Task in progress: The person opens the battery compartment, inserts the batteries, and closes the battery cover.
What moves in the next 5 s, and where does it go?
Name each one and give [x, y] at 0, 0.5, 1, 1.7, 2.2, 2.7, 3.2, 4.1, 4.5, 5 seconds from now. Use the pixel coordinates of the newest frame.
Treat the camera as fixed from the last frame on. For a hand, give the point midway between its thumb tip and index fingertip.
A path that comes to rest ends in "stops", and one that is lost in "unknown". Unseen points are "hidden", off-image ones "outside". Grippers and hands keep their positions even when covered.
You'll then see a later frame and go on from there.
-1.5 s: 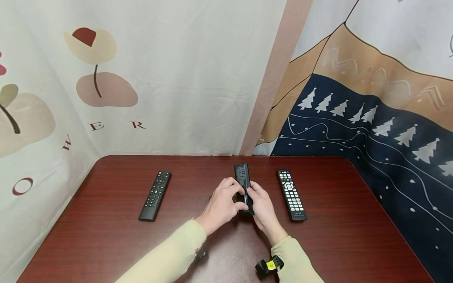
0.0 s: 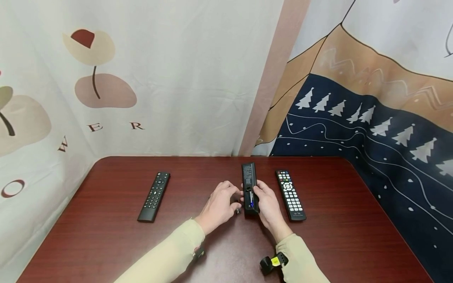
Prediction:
blue and silver battery: [237, 210] [237, 210] [237, 206] [237, 207] [236, 204] [238, 200] [241, 199] [244, 198] stops

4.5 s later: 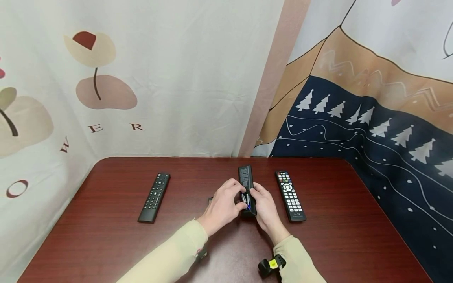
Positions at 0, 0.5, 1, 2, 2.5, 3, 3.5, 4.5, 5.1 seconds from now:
blue and silver battery: [244, 199] [246, 200] [248, 199] stops
right hand: [241, 187] [242, 186] [244, 185] [246, 183] stops

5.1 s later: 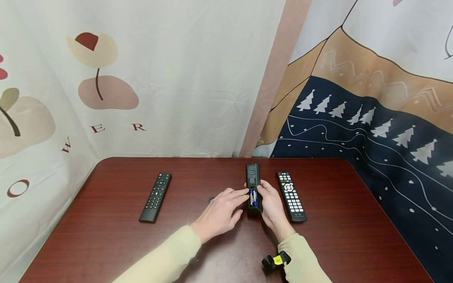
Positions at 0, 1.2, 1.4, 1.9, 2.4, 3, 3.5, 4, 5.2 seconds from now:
black remote control with battery compartment: [254, 187] [252, 188] [252, 188] [252, 189] [251, 189] [250, 189] [247, 190] [246, 190] [243, 190]
blue and silver battery: [256, 197] [255, 198] [254, 199] [254, 199] [253, 200] [252, 199] [249, 200] stops
blue and silver battery: [252, 197] [251, 198] [250, 199] [250, 199] [250, 200] [248, 199] [246, 200] stops
black battery cover: [212, 200] [212, 200] [212, 200] [212, 207] [213, 207] [214, 207] [217, 204] [222, 202] [234, 198]
left hand: [239, 203] [217, 202] [213, 203] [211, 206] [209, 207] [212, 207] [216, 204] [221, 201] [231, 198]
right hand: [249, 183] [248, 183] [248, 182] [247, 183] [247, 184] [244, 184] [242, 184] [240, 185] [237, 186]

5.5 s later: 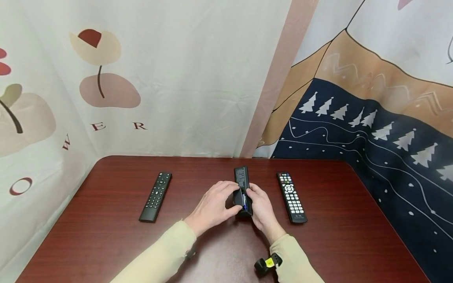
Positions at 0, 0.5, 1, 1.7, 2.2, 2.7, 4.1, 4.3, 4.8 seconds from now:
black remote control with battery compartment: [243, 190] [243, 190] [243, 190] [244, 190] [244, 189] [245, 189] [247, 190] [250, 189] [258, 188]
black battery cover: [239, 199] [241, 200] [241, 200] [242, 201] [243, 200] [245, 200] [249, 202] [252, 202] [260, 201]
left hand: [234, 199] [235, 199] [236, 199] [237, 200] [238, 200] [239, 200] [232, 199] [229, 198] [220, 197]
right hand: [237, 186] [237, 186] [237, 186] [237, 185] [238, 185] [239, 184] [242, 184] [245, 184] [253, 183]

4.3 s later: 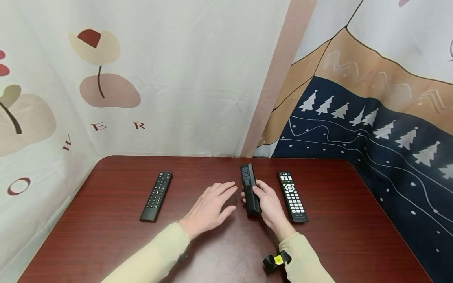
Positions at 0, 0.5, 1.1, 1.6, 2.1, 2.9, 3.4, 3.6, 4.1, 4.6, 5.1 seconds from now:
black remote control with battery compartment: [251, 189] [259, 187] [265, 186] [274, 185] [284, 186] [300, 187] [305, 188] [306, 188] [309, 192] [310, 194] [311, 195]
black battery cover: [252, 202] [260, 201] [267, 199] [275, 198] [285, 199] hidden hidden hidden hidden hidden hidden
left hand: [229, 197] [221, 196] [212, 194] [203, 189] [197, 187] [191, 183] [188, 180] [187, 179] [185, 178] [183, 175] [181, 173]
right hand: [245, 184] [254, 182] [259, 181] [268, 181] [279, 182] [294, 183] [300, 185] [301, 186] [304, 189] [306, 192] [306, 194]

